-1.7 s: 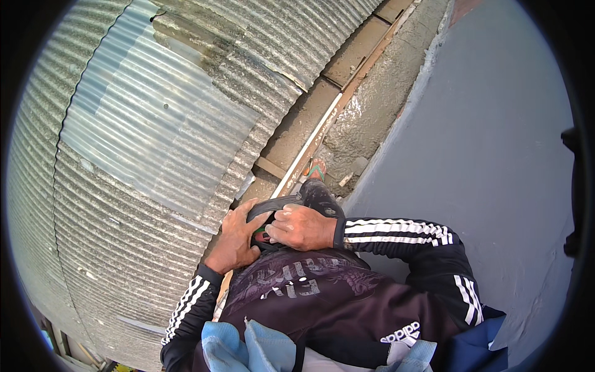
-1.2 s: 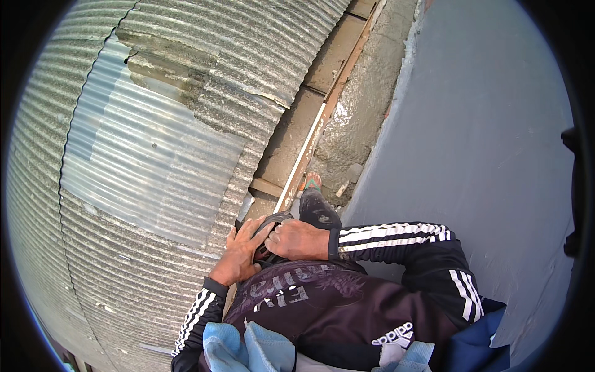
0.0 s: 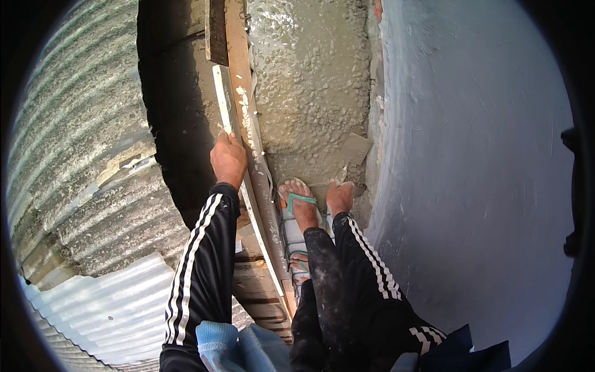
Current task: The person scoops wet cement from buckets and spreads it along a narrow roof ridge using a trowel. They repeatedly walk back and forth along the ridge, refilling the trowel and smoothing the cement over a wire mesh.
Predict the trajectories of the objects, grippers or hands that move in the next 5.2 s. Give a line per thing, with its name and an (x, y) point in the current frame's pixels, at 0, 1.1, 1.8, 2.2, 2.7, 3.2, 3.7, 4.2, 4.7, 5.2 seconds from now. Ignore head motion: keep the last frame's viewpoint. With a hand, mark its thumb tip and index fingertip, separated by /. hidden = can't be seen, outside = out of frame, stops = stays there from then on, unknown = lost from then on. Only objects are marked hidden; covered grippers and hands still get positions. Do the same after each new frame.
cement trowel: (351, 156) (336, 110) (305, 74) (319, 73) (330, 55) (292, 79) (345, 152) (345, 198) (326, 183) (313, 152)
left hand: (233, 132)/(228, 135) (230, 137)/(224, 137) (231, 138)/(227, 141) (232, 139)/(229, 140) (231, 136)/(228, 139) (231, 137)/(231, 143) (246, 229)/(229, 216) (269, 322)/(267, 316) (276, 339)/(278, 337) (282, 340)/(286, 336)
right hand: (333, 183)/(342, 188) (317, 113)/(319, 123) (296, 110)/(310, 106) (327, 92)/(339, 91) (335, 66)/(338, 78) (295, 105)/(310, 107) (340, 173)/(346, 179) (342, 218)/(351, 215) (325, 209)/(334, 207) (339, 166)/(341, 155)

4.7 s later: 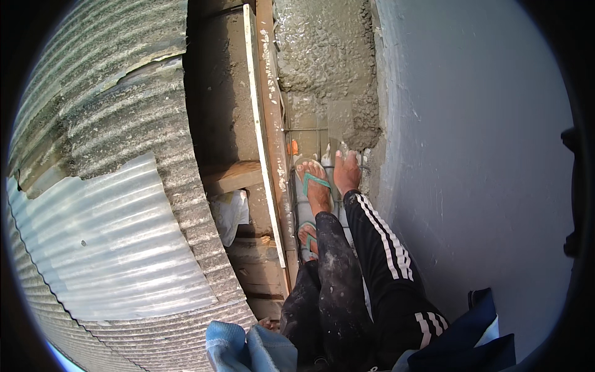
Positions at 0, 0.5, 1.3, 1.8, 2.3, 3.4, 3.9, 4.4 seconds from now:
cement trowel: (340, 128) (327, 95) (327, 65) (316, 42) (352, 47) (313, 65) (275, 105) (277, 119)
left hand: (267, 323)/(271, 321) (273, 319)/(279, 317) (269, 304)/(273, 303) (275, 302)/(280, 300) (276, 300)/(282, 299) (281, 304)/(287, 303) (283, 311)/(289, 311) (284, 308)/(289, 304)
right hand: (339, 154)/(348, 157) (352, 107)/(353, 97) (351, 84)/(354, 73) (340, 61)/(345, 53) (342, 65)/(344, 77) (308, 89)/(321, 92) (277, 125)/(279, 133) (294, 126)/(304, 125)

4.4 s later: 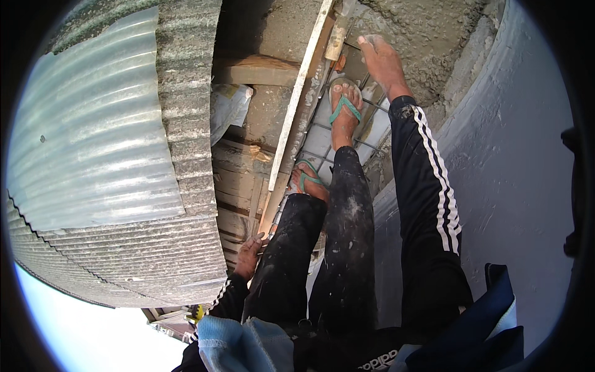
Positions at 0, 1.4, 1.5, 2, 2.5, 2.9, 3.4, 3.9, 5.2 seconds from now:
orange bucket with yellow handle: hidden (297, 255) (297, 255) (303, 239) (265, 295) (209, 209) (201, 194) (207, 199) (202, 279)
olive-grey bucket with wire handle: hidden (295, 251) (295, 251) (295, 251) (295, 251) (295, 251) (294, 251) (264, 313) outside
left hand: (259, 240)/(265, 234) (340, 268)/(352, 264) (342, 264)/(351, 260) (311, 234)/(323, 233) (282, 300)/(284, 295) (306, 285)/(306, 287) (308, 262)/(312, 257) (278, 316)/(277, 313) outside

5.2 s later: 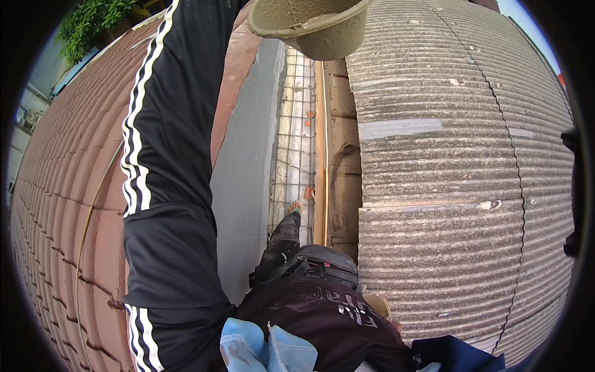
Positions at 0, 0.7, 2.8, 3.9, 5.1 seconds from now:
orange bucket with yellow handle: (376, 307) (392, 210) (357, 26) (342, 10) outside
olive-grey bucket with wire handle: (311, 23) outside outside outside outside
right hand: (386, 317)/(386, 322) (417, 212)/(415, 219) (369, 20)/(368, 22) (352, 2)/(351, 3) outside

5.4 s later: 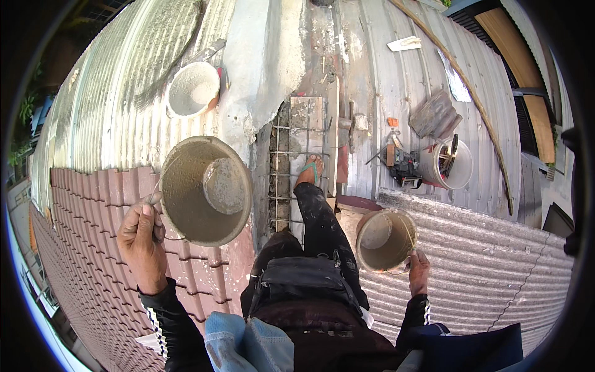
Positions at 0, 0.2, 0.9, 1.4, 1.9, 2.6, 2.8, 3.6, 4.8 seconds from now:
orange bucket with yellow handle: (385, 239) (394, 228) (414, 180) (424, 73) (376, 28) (376, 47) (385, 50) outside outside
olive-grey bucket with wire handle: (205, 191) (193, 133) (187, 42) outside outside outside outside outside outside
left hand: (145, 206)/(154, 196) (118, 143)/(131, 131) outside outside outside outside outside outside outside
right hand: (413, 250)/(408, 257) (424, 243)/(419, 250) (453, 168)/(446, 178) (476, 56)/(471, 63) outside (380, 7)/(378, 9) (395, 14)/(393, 18) outside outside

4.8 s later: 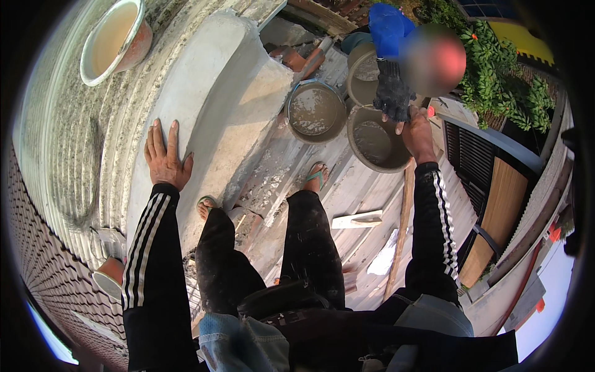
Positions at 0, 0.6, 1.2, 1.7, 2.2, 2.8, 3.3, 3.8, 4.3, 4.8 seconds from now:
orange bucket with yellow handle: (379, 139) (360, 110) (347, 49) (347, 49) hidden hidden hidden hidden hidden hidden
olive-grey bucket with wire handle: (370, 80) (366, 49) (350, 6) (350, 6) (350, 6) hidden hidden hidden hidden hidden
dark cement bucket with blue handle: (315, 112) (315, 112) (316, 110) (314, 111) (294, 151) (121, 259) (93, 239) (96, 230) stops
olive bucket full of cement: (359, 56) (359, 56) (359, 56) (359, 56) (359, 56) (359, 56) (359, 56) (359, 56) (359, 56) (379, 113)
left hand: (187, 155)/(176, 121) (187, 155)/(175, 122) (188, 160)/(176, 123) (189, 159)/(178, 123) (200, 149)/(185, 115) (150, 271)/(155, 242) (116, 268)/(112, 237) (163, 203)/(159, 190) (193, 106)/(162, 100) (173, 111)/(146, 107)
right hand: (403, 122)/(408, 109) (411, 87)/(407, 74) (282, 112)/(300, 102) (334, 108)/(324, 114) (331, 147)/(327, 161) (112, 364)/(106, 341) (75, 282)/(76, 278) (102, 291)/(80, 267) (395, 149)/(405, 153) (389, 111)/(398, 108)

